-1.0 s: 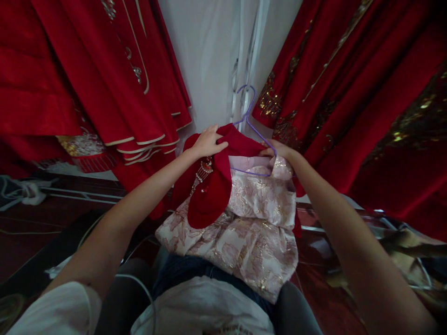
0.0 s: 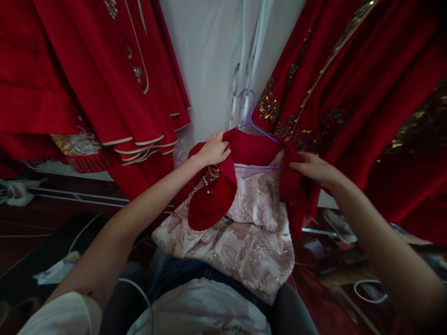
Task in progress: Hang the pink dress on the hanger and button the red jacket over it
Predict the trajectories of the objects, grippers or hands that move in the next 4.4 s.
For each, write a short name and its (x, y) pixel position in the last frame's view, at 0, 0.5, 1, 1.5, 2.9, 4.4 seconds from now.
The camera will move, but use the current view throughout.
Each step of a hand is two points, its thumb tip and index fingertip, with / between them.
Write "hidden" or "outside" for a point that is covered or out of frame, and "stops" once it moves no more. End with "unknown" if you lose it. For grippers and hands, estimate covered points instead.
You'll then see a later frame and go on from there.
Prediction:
red jacket with clasps: (223, 177) (236, 173) (249, 153) (239, 176) stops
left hand: (229, 150)/(225, 151) (225, 155)/(222, 152) (211, 150)/(206, 150) (235, 174)/(234, 168) (238, 172)/(238, 171) (221, 193)/(221, 190)
right hand: (288, 167)/(284, 161) (252, 176)/(254, 166) (308, 170)/(297, 153) (242, 180)/(243, 166) (241, 170)/(249, 161) (224, 191)/(225, 185)

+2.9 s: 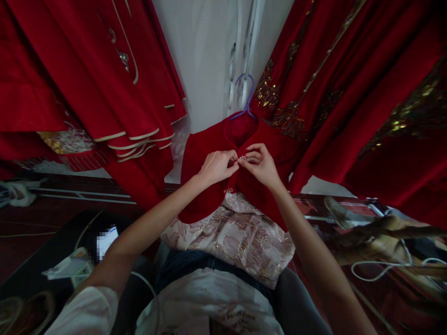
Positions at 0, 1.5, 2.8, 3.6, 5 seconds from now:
left hand: (237, 164)/(237, 162) (221, 185)/(221, 182) (211, 171)/(210, 167) (210, 170)/(214, 168) (215, 200)/(213, 194)
right hand: (240, 161)/(249, 151) (224, 184)/(225, 177) (217, 167)/(221, 164) (220, 167)/(219, 164) (235, 199)/(236, 190)

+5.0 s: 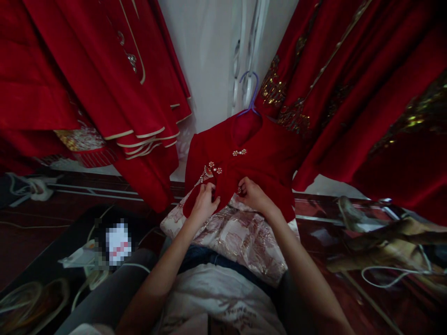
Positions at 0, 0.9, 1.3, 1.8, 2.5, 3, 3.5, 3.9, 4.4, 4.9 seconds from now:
left hand: (218, 197)/(217, 191) (219, 194)/(218, 189) (219, 194)/(219, 193) (220, 195)/(223, 192) (213, 186)/(211, 186) (226, 196)/(226, 195) (221, 191)/(227, 190) (222, 196)/(223, 194) (223, 185)/(222, 183) (216, 169)/(218, 168)
right hand: (238, 196)/(239, 188) (226, 196)/(229, 186) (224, 192)/(224, 185) (226, 189)/(225, 185) (251, 177)/(248, 172) (271, 173)/(266, 169) (280, 171)/(275, 167) stops

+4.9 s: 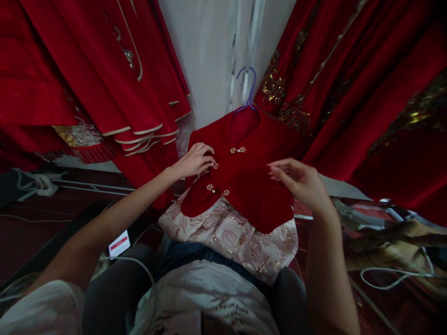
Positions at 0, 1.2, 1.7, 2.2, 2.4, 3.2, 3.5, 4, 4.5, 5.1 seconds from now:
pink brocade dress: (232, 233) (232, 233) (232, 233) (232, 233) (235, 209) (235, 207) (237, 211) (240, 213) stops
red jacket with clasps: (240, 167) (241, 169) (238, 171) (244, 134) (243, 137) (203, 163) stops
left hand: (212, 166)/(215, 165) (240, 153)/(242, 153) (233, 152)/(229, 153) (219, 139)/(215, 138) (208, 139)/(204, 139) (191, 136)/(190, 141) (205, 157)/(202, 161) (244, 167)/(241, 168) (238, 172)/(237, 172) (248, 174)/(245, 175)
right hand: (273, 170)/(269, 167) (268, 174)/(264, 170) (238, 136)/(247, 133) (285, 127)/(287, 137) (288, 129)/(296, 143) (316, 144)/(311, 150) (301, 164)/(299, 166) (305, 158)/(298, 160) (336, 160)/(330, 158) (286, 128)/(287, 131)

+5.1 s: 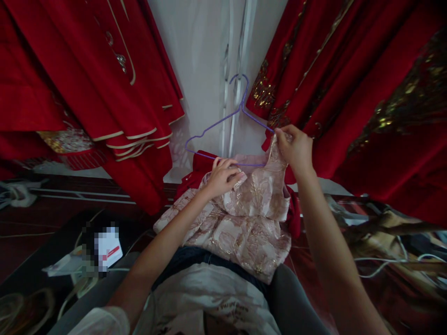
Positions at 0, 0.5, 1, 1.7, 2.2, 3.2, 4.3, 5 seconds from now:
red jacket with clasps: (199, 167) (199, 167) (199, 167) (199, 167) (186, 181) (179, 167) (198, 180) (202, 172)
left hand: (242, 176)/(240, 177) (183, 146)/(183, 149) (175, 150)/(177, 154) (180, 139)/(183, 143) (185, 148)/(191, 150) (202, 118)/(203, 123) (222, 127)/(223, 130) (215, 136)/(211, 141)
right hand: (277, 131)/(277, 135) (285, 128)/(285, 133) (288, 127)/(289, 130) (287, 129)/(288, 131) (281, 131)/(279, 137) (283, 129)/(283, 135) (286, 128)/(286, 135) unknown

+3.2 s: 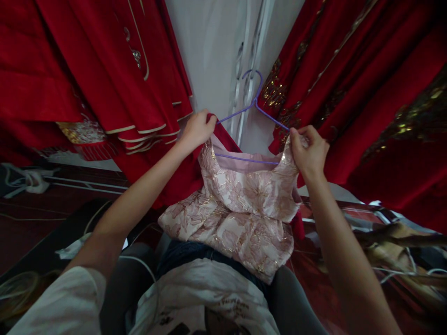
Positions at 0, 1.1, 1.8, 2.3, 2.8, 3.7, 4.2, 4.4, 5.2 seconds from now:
pink brocade dress: (236, 213) (241, 214) (240, 213) (239, 212) (234, 231) stops
red jacket with clasps: (190, 163) (208, 176) (211, 169) (212, 168) (217, 163) (228, 155) (242, 145) (241, 167) (244, 170)
left hand: (213, 116)/(213, 121) (232, 125)/(233, 128) (225, 134)/(220, 139) (223, 136)/(218, 143) (223, 137)/(218, 143) (230, 143)/(226, 146) (229, 143)/(227, 144) (228, 144)/(225, 144) (241, 158)/(243, 150)

